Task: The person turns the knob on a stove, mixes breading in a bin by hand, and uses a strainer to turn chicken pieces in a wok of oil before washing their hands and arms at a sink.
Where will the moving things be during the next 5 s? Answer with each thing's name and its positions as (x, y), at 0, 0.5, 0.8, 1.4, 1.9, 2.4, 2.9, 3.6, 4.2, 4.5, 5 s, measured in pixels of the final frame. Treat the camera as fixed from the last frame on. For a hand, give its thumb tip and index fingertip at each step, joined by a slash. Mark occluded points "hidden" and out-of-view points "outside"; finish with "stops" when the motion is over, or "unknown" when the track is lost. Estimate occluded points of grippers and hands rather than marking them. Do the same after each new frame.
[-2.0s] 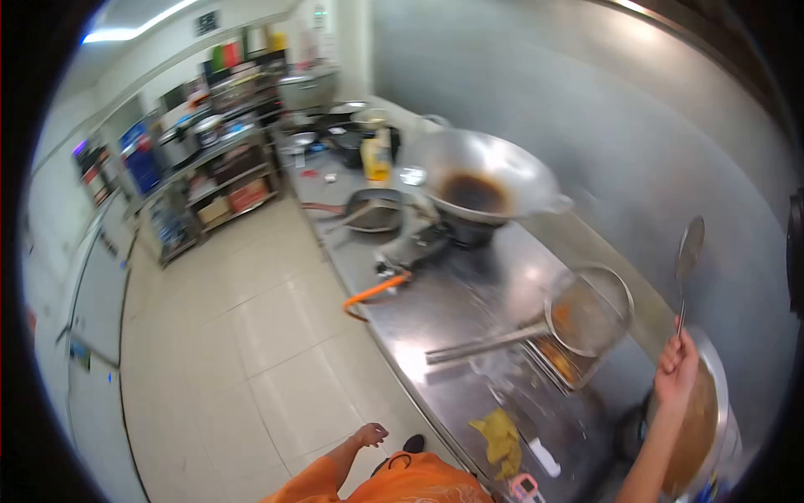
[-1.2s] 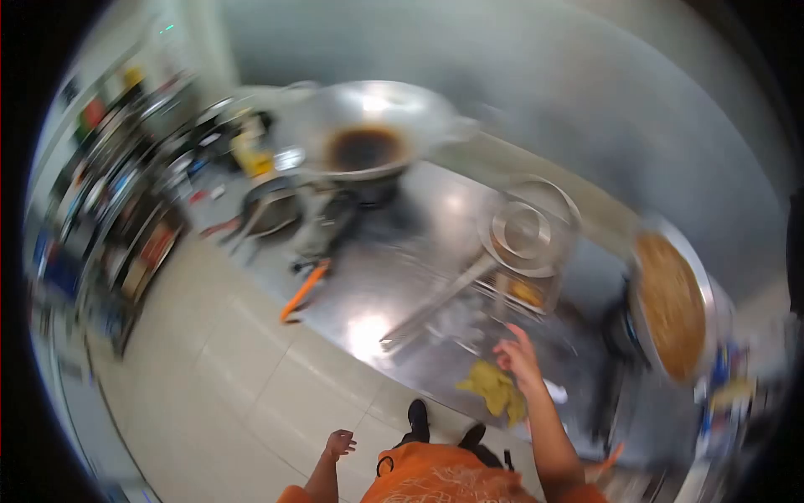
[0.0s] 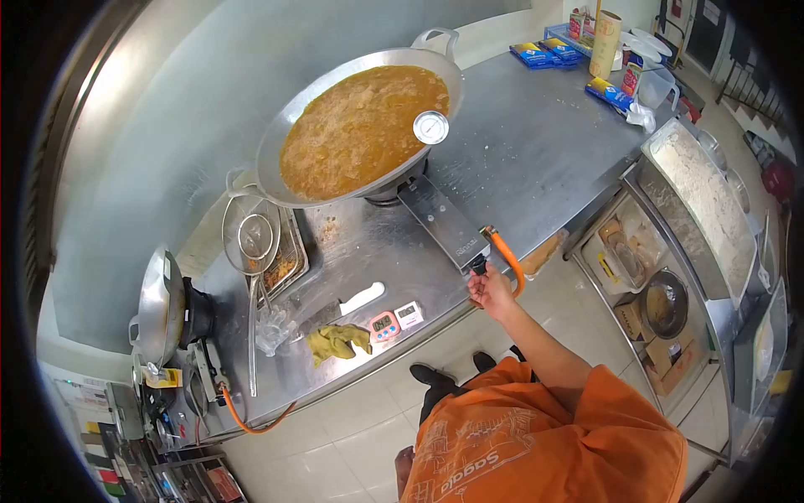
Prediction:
left hand: (412, 450)/(412, 447) (422, 458)/(424, 457) (428, 464)/(431, 462) (431, 463)/(432, 461) (431, 462)/(430, 460) (427, 462)/(433, 459) (443, 464)/(445, 463) (409, 471)/(415, 468) outside outside outside/(416, 497)
right hand: (489, 263)/(473, 273) (489, 263)/(473, 273) (489, 263)/(473, 273) (488, 263)/(473, 273) (488, 262)/(473, 272) (490, 260)/(473, 275) (495, 330)/(503, 336) (426, 363)/(433, 364) (361, 387)/(370, 388) (322, 423)/(329, 421) outside

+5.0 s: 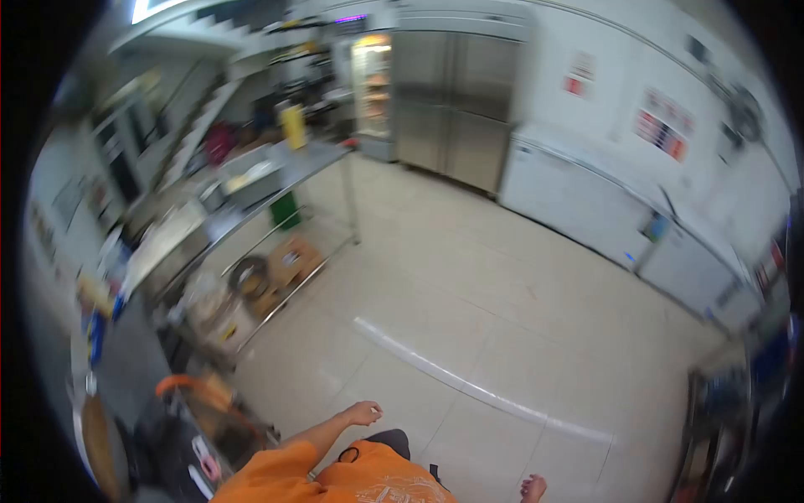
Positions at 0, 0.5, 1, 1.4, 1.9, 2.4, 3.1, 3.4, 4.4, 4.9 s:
left hand: (380, 415)/(378, 415) (308, 446)/(309, 451) (340, 458)/(346, 458) (380, 445)/(388, 445) (271, 462)/(276, 462) (289, 470)/(296, 471) (259, 356)/(262, 361) (259, 316)/(260, 320) (231, 169)/(231, 168) (251, 182)/(249, 180)
right hand: (529, 475)/(528, 475) (427, 375)/(428, 378) (339, 289)/(341, 292) (306, 308)/(309, 310) (232, 357)/(236, 359) (299, 323)/(303, 324) (344, 275)/(346, 278) (373, 275)/(375, 279) (266, 168)/(266, 169) (261, 162)/(259, 160)

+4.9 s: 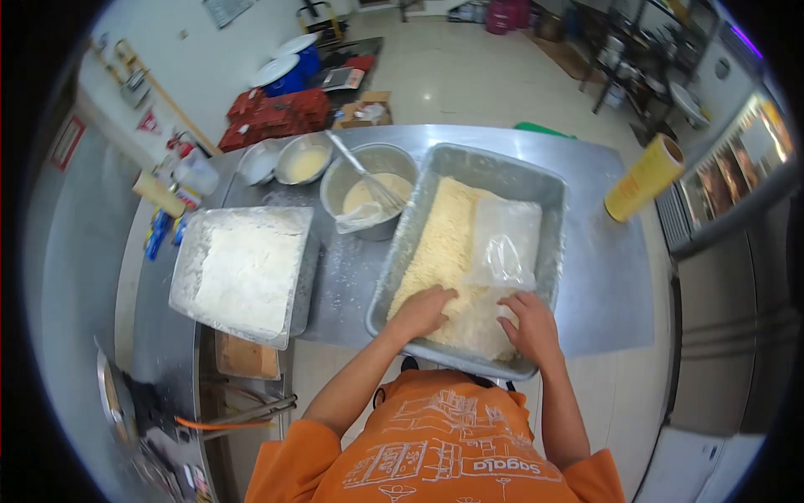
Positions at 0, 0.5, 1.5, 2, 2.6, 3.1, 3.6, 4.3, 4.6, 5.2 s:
left hand: (447, 319)/(453, 297) (443, 287)/(440, 285) (436, 301)/(431, 299) (430, 289)/(432, 289) (421, 295)/(436, 279) (422, 296)/(432, 283) (442, 307)/(444, 298) (425, 305)/(426, 304) (430, 307)/(432, 308) (435, 303)/(426, 301)
right hand: (506, 320)/(507, 304) (494, 331)/(490, 311) (506, 302)/(506, 295) (503, 302)/(504, 296) (501, 308)/(501, 303) (481, 317)/(487, 309) (479, 321)/(487, 312) (489, 346)/(493, 342) (488, 347)/(495, 342) (494, 345)/(502, 342)

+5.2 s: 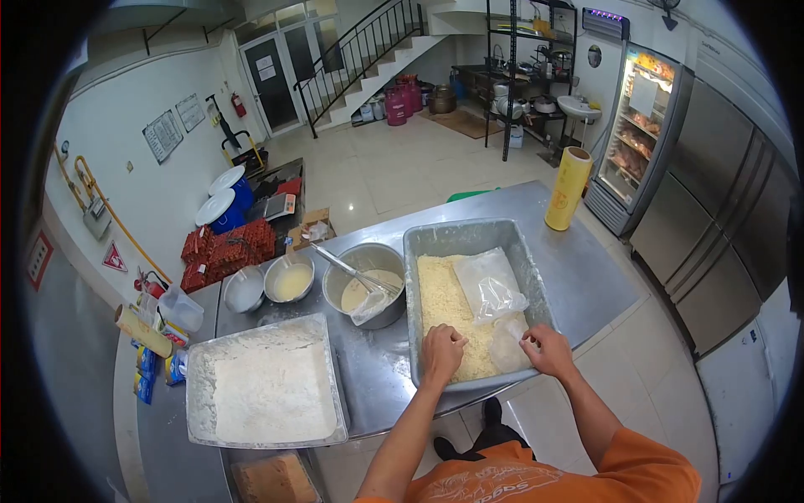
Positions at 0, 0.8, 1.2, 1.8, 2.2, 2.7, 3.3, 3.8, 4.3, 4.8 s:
left hand: (465, 340)/(458, 342) (466, 331)/(461, 334) (460, 332)/(463, 328) (458, 337)/(457, 323) (460, 340)/(460, 326) (458, 342)/(456, 336) (482, 355)/(475, 333) outside outside outside
right hand: (525, 344)/(529, 341) (527, 343)/(532, 341) (528, 344)/(532, 343) (527, 344)/(531, 343) (532, 346)/(535, 342) (540, 347)/(540, 345) (540, 350)/(540, 345) (488, 374)/(485, 363) outside outside

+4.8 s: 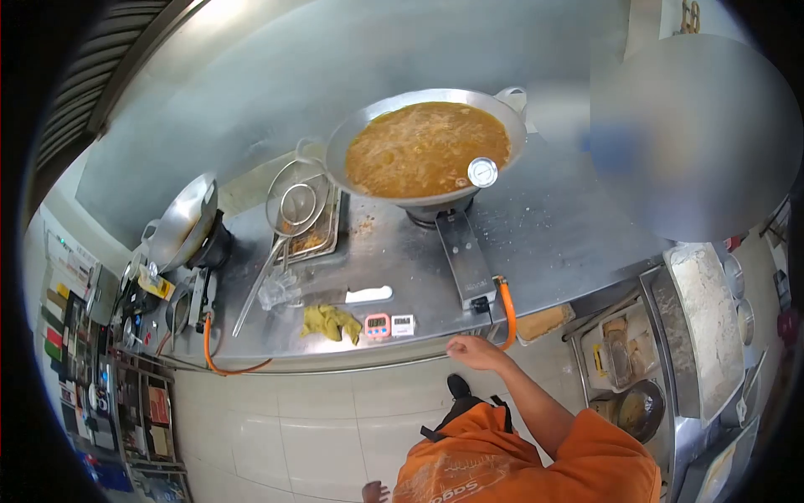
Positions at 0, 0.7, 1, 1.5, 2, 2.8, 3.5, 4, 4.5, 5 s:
small round mesh strainer: (298, 205) (298, 205) (297, 205) (282, 190) (366, 57) (481, 155) (439, 140) (431, 116) stops
left hand: (375, 476)/(379, 477) (347, 445)/(348, 446) (319, 436)/(321, 436) (307, 433)/(311, 434) (289, 373)/(295, 374) (258, 349)/(278, 365) (265, 349)/(277, 366) (265, 351)/(274, 367) (259, 349)/(278, 359) (259, 349)/(279, 359)
right hand: (450, 353)/(453, 349) (352, 351)/(356, 357) (279, 269)/(285, 261) (273, 236)/(277, 227) (384, 87)/(375, 75) (469, 136)/(463, 139) (457, 121)/(454, 118) (471, 110)/(463, 107) (475, 109)/(469, 107) (480, 108)/(472, 103)

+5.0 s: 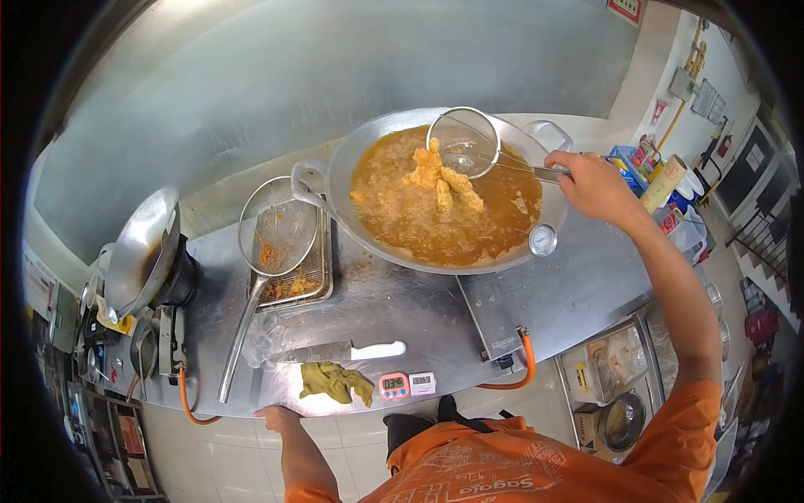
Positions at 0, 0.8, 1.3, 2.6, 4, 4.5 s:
small round mesh strainer: (464, 143) (519, 133) (507, 204) (411, 143) (471, 213) (410, 197)
breaded chicken pieces: (441, 180) (441, 198) (441, 198) (399, 169) (405, 203) (382, 181)
right hand: (569, 177)/(555, 165) (600, 159)/(589, 147) (535, 181)/(529, 184) (505, 154)/(491, 145) (514, 192)/(501, 194) (473, 186)/(461, 186)

